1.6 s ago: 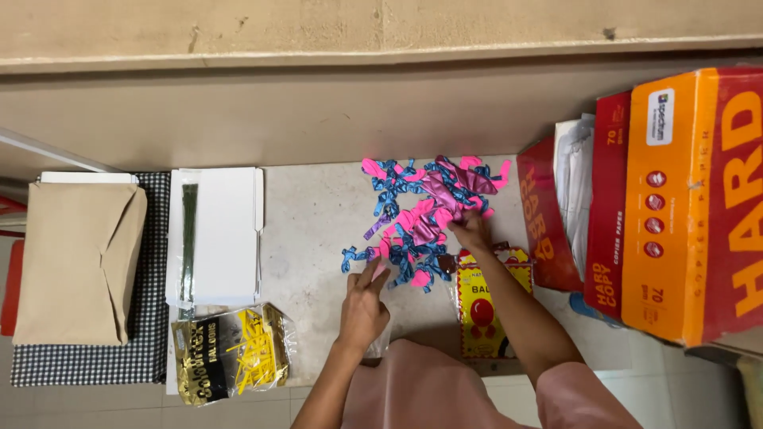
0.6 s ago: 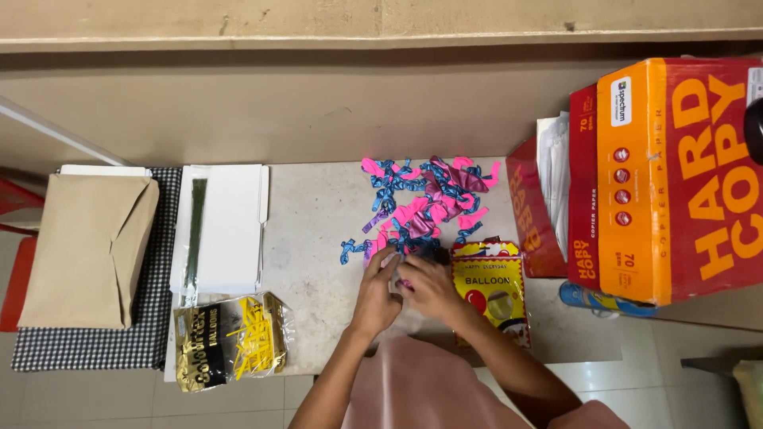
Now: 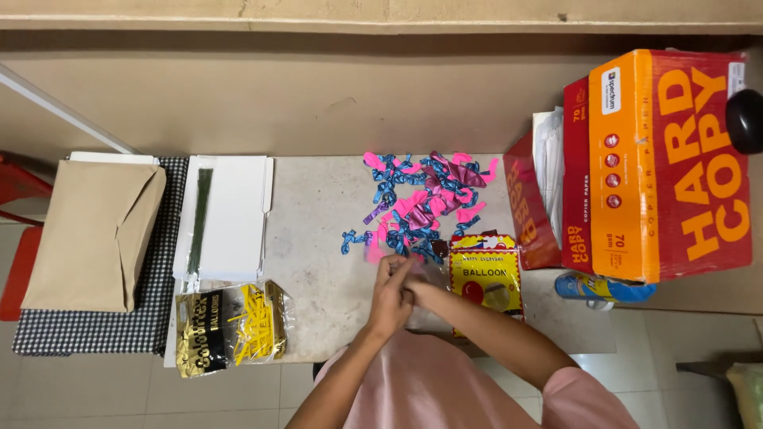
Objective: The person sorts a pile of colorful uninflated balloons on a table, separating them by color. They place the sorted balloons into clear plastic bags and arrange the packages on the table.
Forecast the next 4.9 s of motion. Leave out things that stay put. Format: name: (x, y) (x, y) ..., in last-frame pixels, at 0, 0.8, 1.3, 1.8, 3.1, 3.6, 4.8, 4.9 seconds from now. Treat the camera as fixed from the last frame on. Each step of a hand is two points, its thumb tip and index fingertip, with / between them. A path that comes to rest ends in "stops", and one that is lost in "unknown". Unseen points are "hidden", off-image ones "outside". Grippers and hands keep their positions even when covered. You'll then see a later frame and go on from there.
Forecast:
clear plastic bag: (405, 292) (387, 284) (388, 278) (402, 289) (398, 274) (409, 284) (397, 284) (393, 280)
metallic pink balloon: (420, 217) (426, 217) (446, 205) (400, 271) hidden hidden hidden hidden
metallic pink balloon: (433, 181) (433, 181) (433, 181) (433, 181) (443, 197) (410, 250) hidden hidden
left hand: (402, 294)/(414, 257) (379, 290)/(394, 285) (380, 274)/(388, 247) (400, 276)/(397, 243) (391, 273)/(393, 236) (406, 273)/(407, 240) (389, 298)/(408, 261) (388, 294)/(401, 253)
right hand: (391, 291)/(381, 286) (418, 229)/(425, 212) (453, 212)/(456, 213) (411, 277)/(410, 271) (452, 203)/(455, 203) (416, 275)/(419, 269) (380, 294)/(374, 286) (388, 298)/(376, 287)

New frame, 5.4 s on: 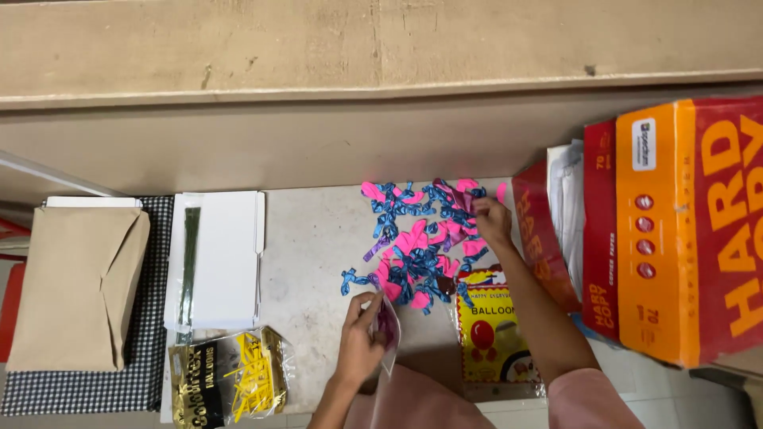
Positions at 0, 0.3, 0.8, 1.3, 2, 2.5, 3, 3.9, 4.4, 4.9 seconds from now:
clear plastic bag: (387, 328) (387, 323) (397, 319) (412, 341) (395, 344) (396, 333) (395, 333) (388, 340) (401, 341) (403, 342)
metallic pink balloon: (461, 200) (464, 203) (509, 222) (419, 329) hidden hidden hidden hidden hidden hidden
metallic pink balloon: (452, 232) (452, 232) (452, 232) (452, 232) (452, 232) (452, 232) (451, 233) (456, 227) (451, 325) (404, 327)
left hand: (374, 335)/(382, 292) (378, 328)/(381, 286) (390, 317)/(386, 275) (409, 338)/(406, 295) (382, 354)/(377, 302) (383, 343)/(386, 292) (384, 331)/(384, 288) (379, 348)/(374, 298) (391, 347)/(387, 296) (393, 354)/(388, 306)
right hand: (479, 210)/(472, 201) (472, 219)/(479, 207) (499, 222)/(498, 221) (423, 349)/(419, 339) (432, 254)/(429, 245) (448, 239)/(453, 229) (465, 235)/(467, 236) (455, 226)/(461, 227) (480, 304)/(465, 305) (422, 328)/(406, 312)

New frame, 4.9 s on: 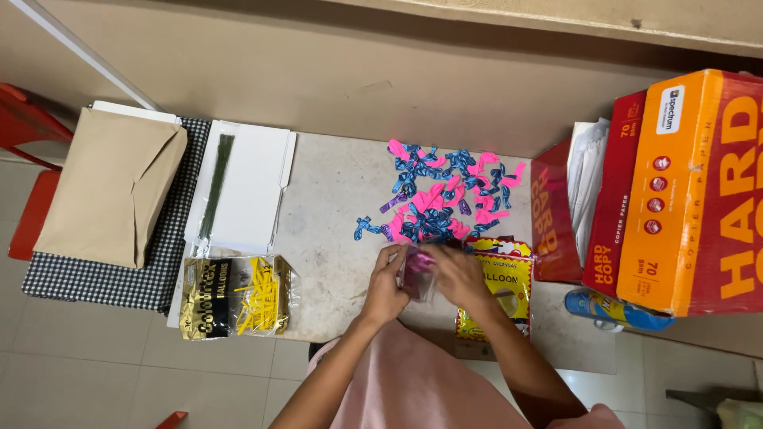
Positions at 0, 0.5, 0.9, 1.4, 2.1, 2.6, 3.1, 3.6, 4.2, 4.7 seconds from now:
clear plastic bag: (416, 278) (401, 281) (401, 277) (399, 268) (392, 258) (381, 269) (380, 264) stops
small purple balloon: hidden hidden hidden hidden hidden hidden (385, 234) (385, 234) (389, 242) (393, 250)
left hand: (405, 288)/(407, 243) (390, 290)/(392, 244) (391, 283)/(393, 237) (389, 275)/(392, 231) (380, 270)/(383, 225) (367, 282)/(372, 235) (370, 276)/(371, 230) stops
right hand: (435, 270)/(422, 253) (470, 247)/(468, 242) (458, 263)/(457, 258) (489, 206)/(494, 203) (441, 233)/(451, 221) (458, 229)/(462, 228) (389, 245)/(388, 226) (411, 224)/(413, 224) (392, 254)/(395, 241) (401, 261)/(399, 245)

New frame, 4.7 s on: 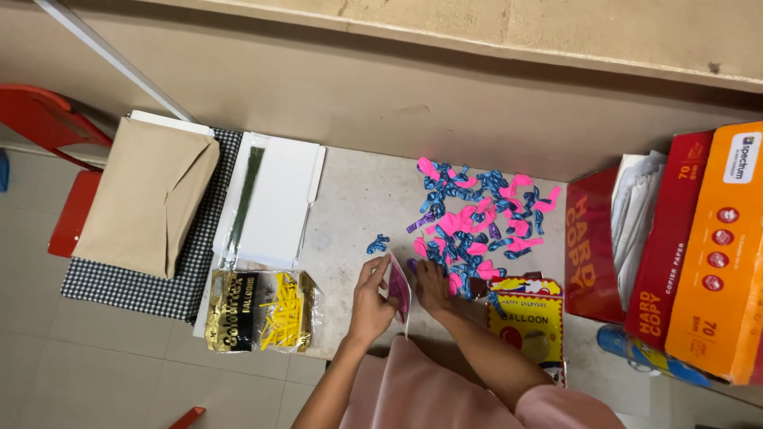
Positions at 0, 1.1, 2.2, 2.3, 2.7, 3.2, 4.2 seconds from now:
clear plastic bag: (398, 290) (394, 285) (405, 283) (403, 280) (405, 280) (407, 294) (407, 307)
small purple balloon: (494, 231) (494, 231) (493, 233) (491, 240) (463, 281) hidden hidden
left hand: (390, 301)/(390, 254) (386, 294)/(386, 247) (393, 293)/(396, 247) (393, 289)/(394, 243) (393, 289)/(396, 244) (396, 301)/(403, 256) (395, 317)/(395, 270)
right hand: (419, 277)/(419, 260) (419, 229)/(424, 224) (489, 226)/(495, 223) (487, 235)/(495, 236) (451, 263)/(454, 262) (476, 259)/(475, 260) (518, 295)/(515, 272)

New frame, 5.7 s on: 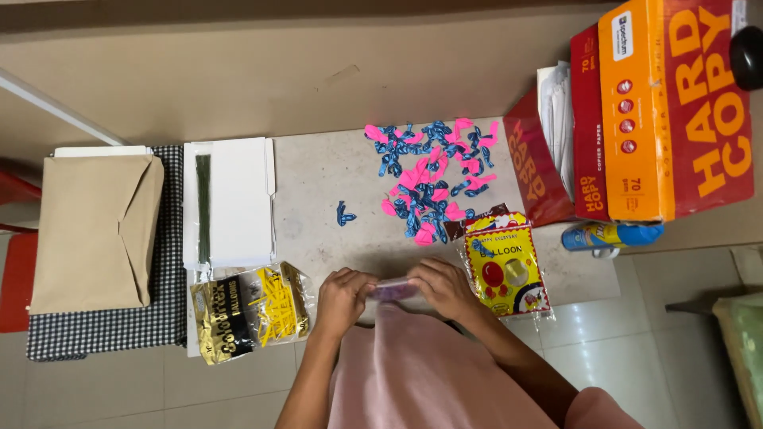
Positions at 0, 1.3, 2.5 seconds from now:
clear plastic bag: (392, 290) (313, 303) hidden
gold packet of yellow balloons: (250, 312) (231, 307) hidden
left hand: (369, 286)/(374, 279) (249, 319)/(242, 306) (348, 297)/(347, 270)
right hand: (412, 280)/(415, 277) (336, 283)/(339, 281) (451, 315)/(451, 316)

